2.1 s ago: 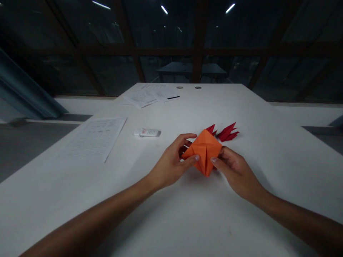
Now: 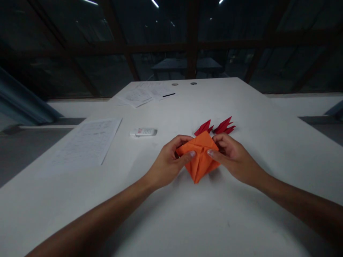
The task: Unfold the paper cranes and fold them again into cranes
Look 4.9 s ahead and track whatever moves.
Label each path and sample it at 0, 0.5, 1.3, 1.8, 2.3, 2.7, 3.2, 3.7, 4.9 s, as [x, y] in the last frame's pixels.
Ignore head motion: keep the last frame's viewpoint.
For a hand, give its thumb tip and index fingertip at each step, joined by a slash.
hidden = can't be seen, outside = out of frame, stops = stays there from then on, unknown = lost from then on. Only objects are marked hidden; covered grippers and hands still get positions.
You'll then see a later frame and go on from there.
orange origami paper: [200, 155] [200, 165] [195, 174] [195, 172] [194, 167] [193, 168] [195, 171] [196, 174] [198, 170]
left hand: [199, 153]/[197, 144] [194, 164]/[196, 147] [192, 169]/[194, 166] [192, 166]/[196, 158] [190, 162]/[193, 149] [190, 162]/[194, 149] [190, 170]/[197, 167] [192, 172]/[196, 171] [196, 169]/[196, 165]
right hand: [208, 152]/[209, 147] [205, 159]/[202, 151] [205, 168]/[199, 166] [202, 172]/[197, 161] [200, 179]/[197, 178] [200, 180]/[192, 175] [203, 180]/[194, 178] [202, 173]/[200, 175] [201, 170]/[201, 163]

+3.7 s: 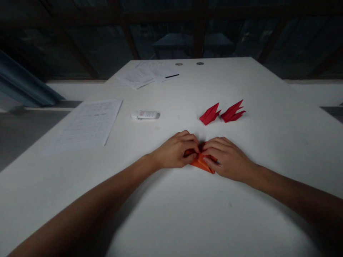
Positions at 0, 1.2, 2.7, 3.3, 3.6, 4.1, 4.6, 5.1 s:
orange origami paper: [199, 158] [201, 154] [204, 151] [203, 159] [201, 161] [197, 160] stops
left hand: [196, 156]/[199, 156] [199, 153]/[200, 150] [189, 142]/[194, 129] [199, 147]/[201, 132] [196, 143]/[193, 142] [187, 143]/[189, 141] [191, 142]/[189, 140] [193, 145]/[192, 139]
right hand: [205, 158]/[203, 159] [205, 155]/[204, 148] [210, 146]/[211, 137] [207, 151]/[205, 144] [207, 154]/[203, 149] [206, 160]/[198, 156] [207, 155]/[203, 161] [201, 160]/[197, 149]

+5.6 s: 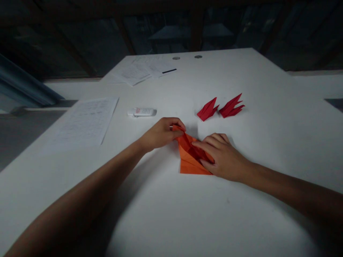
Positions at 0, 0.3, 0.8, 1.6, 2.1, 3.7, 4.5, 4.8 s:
orange origami paper: [192, 155] [191, 155] [190, 154] [190, 154] [189, 154] [200, 122] [192, 147] [196, 148]
left hand: [184, 134]/[185, 134] [187, 132]/[186, 132] [186, 134]/[188, 134] [185, 140]/[186, 133] [181, 141]/[183, 142] [177, 120]/[178, 117] [182, 149]/[188, 144] [187, 156]/[195, 144]
right hand: [200, 160]/[192, 146] [198, 159]/[192, 150] [202, 166]/[189, 162] [198, 171]/[187, 161] [198, 172]/[189, 164] [214, 130]/[217, 121] [200, 161]/[200, 159] [207, 141]/[205, 130]

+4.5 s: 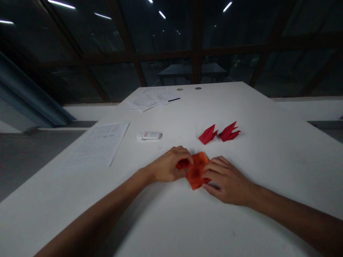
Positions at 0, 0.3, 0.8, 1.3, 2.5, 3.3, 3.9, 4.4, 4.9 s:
orange origami paper: [196, 170] [199, 172] [196, 174] [196, 175] [195, 181] [191, 181] [194, 180] [197, 178] [199, 174]
left hand: [187, 172]/[192, 167] [191, 179]/[199, 167] [191, 174]/[200, 166] [191, 176]/[202, 160] [194, 182]/[201, 175] [196, 172]/[201, 170] [196, 173]/[202, 172] [195, 172]/[204, 170] [194, 181]/[199, 176]
right hand: [205, 186]/[204, 183] [210, 164]/[208, 154] [209, 166]/[206, 162] [213, 166]/[202, 162] [205, 177]/[199, 167] [200, 199]/[194, 187] [200, 212]/[197, 200] [207, 191]/[207, 196] [207, 185]/[210, 188]

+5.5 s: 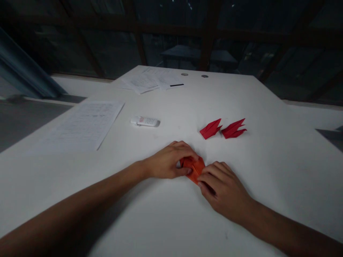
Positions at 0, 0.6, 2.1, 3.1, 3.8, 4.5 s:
left hand: [190, 172]/[199, 163] [194, 168]/[197, 153] [193, 184]/[194, 173] [191, 178]/[189, 171] [190, 175]/[193, 171] [190, 178]/[194, 168]
right hand: [201, 182]/[199, 185] [194, 198]/[191, 192] [200, 181]/[196, 169] [193, 194]/[192, 182] [197, 184]/[191, 178] [197, 187]/[190, 175]

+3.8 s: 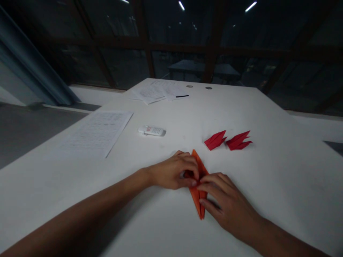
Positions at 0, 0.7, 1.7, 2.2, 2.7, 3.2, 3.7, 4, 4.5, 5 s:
orange origami paper: [199, 185] [198, 183] [202, 182] [205, 182] [204, 176] [202, 181] [197, 183] [201, 180] [202, 184] [202, 185]
left hand: [196, 186]/[198, 183] [195, 189]/[200, 180] [196, 200]/[202, 176] [197, 201]/[205, 168] [193, 170]/[201, 172] [198, 163]/[195, 162] [197, 157]/[193, 161] [187, 167]/[202, 151] [197, 163]/[199, 162] [195, 165]/[201, 165]
right hand: [203, 197]/[196, 190] [203, 200]/[195, 187] [220, 186]/[209, 174] [217, 173]/[213, 167] [217, 172]/[213, 164] [214, 180]/[210, 167] [207, 191]/[202, 168] [217, 181]/[212, 165] [216, 188]/[208, 169] [214, 184]/[214, 178]

